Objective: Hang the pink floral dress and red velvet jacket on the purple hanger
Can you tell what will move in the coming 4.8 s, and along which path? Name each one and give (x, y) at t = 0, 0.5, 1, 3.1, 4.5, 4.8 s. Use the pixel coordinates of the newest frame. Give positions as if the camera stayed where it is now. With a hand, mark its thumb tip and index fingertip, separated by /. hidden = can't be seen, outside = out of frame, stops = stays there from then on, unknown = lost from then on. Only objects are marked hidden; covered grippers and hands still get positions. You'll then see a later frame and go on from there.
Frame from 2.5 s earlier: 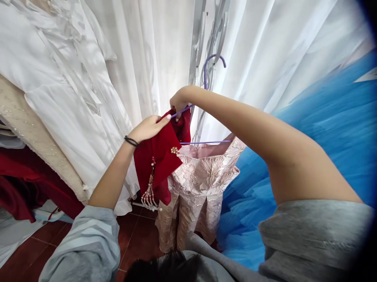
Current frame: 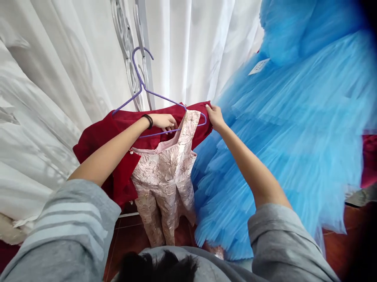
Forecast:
red velvet jacket: (127, 145) (128, 130) (137, 136) (136, 125) (156, 146) (156, 145)
purple hanger: (147, 106) (148, 105) (145, 103) (141, 94) stops
right hand: (203, 102)/(205, 110) (197, 120)/(197, 113) (210, 114)/(208, 113) (206, 117)/(215, 105) (191, 143)/(187, 134) (200, 124)/(198, 131)

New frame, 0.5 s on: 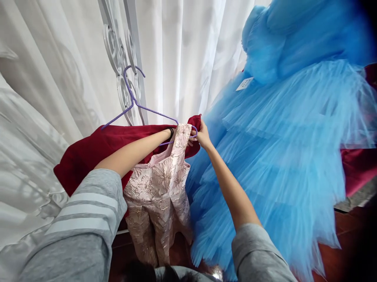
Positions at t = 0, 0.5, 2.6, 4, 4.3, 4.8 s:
red velvet jacket: (118, 143) (128, 148) (127, 137) (147, 160) stops
purple hanger: (140, 118) (137, 115) (131, 110) stops
right hand: (189, 132)/(189, 125) (202, 126)/(200, 126) (198, 130)/(206, 118) (184, 157)/(179, 147) (192, 137)/(191, 143) (190, 162)/(188, 161)

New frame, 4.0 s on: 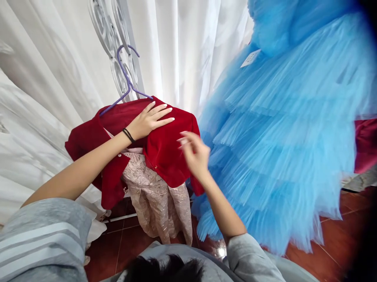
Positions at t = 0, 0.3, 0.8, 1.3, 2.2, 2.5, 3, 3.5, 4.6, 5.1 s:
red velvet jacket: (150, 145) (150, 144) (149, 145) (149, 138) (154, 132) (141, 137) (146, 130) (156, 140) (155, 150) (154, 146)
left hand: (158, 122)/(176, 117) (159, 121)/(174, 117) (146, 124)/(164, 122) (156, 90)/(152, 101) (97, 120)/(97, 127) (110, 89)/(105, 93) (128, 97)/(119, 98) (147, 134)/(147, 132) (156, 124)/(157, 123) (148, 153)/(147, 151)
right hand: (186, 140)/(181, 130) (194, 120)/(193, 127) (193, 147)/(191, 146) (193, 116)/(193, 116) (159, 127)/(155, 122) (167, 145)/(166, 146) (180, 157)/(179, 155) (156, 149)/(164, 138) (122, 176)/(127, 155) (189, 175)/(191, 174)

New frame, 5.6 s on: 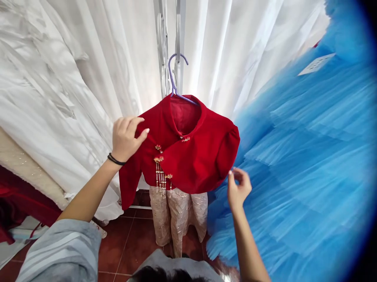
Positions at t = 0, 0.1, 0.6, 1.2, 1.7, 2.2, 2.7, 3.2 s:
left hand: (151, 131)/(147, 122) (149, 127)/(144, 113) (157, 101)/(156, 105) (170, 125)/(173, 124) (177, 121)/(178, 122) (160, 142)/(161, 142) (160, 133)/(160, 136) (155, 134)/(155, 135)
right hand: (227, 171)/(229, 168) (223, 154)/(227, 144) (202, 98)/(194, 94) (184, 131)/(182, 131) (155, 143)/(166, 149) (183, 175)/(187, 170) (203, 175)/(204, 182) unknown

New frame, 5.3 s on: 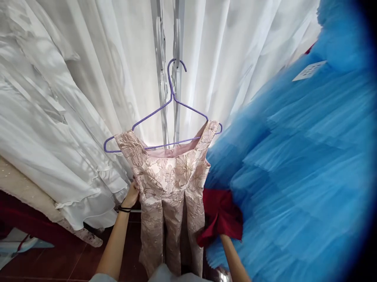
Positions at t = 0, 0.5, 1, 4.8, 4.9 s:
pink floral dress: hidden (170, 185) (173, 188) (164, 213) (159, 216)

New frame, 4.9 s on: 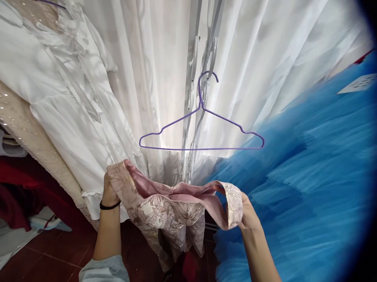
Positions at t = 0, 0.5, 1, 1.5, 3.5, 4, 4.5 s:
red velvet jacket: (187, 268) (187, 268) (187, 268) (187, 268) hidden (192, 241) (214, 248)
pink floral dress: (176, 219) (177, 200) (190, 193) (200, 187) (187, 191) stops
left hand: (123, 168)/(124, 164) (151, 139)/(147, 132) (152, 138)/(148, 138) (148, 136)/(145, 136) unknown
right hand: (226, 195)/(222, 186) (234, 183)/(237, 170) (250, 159)/(244, 154) (245, 130)/(244, 131) unknown

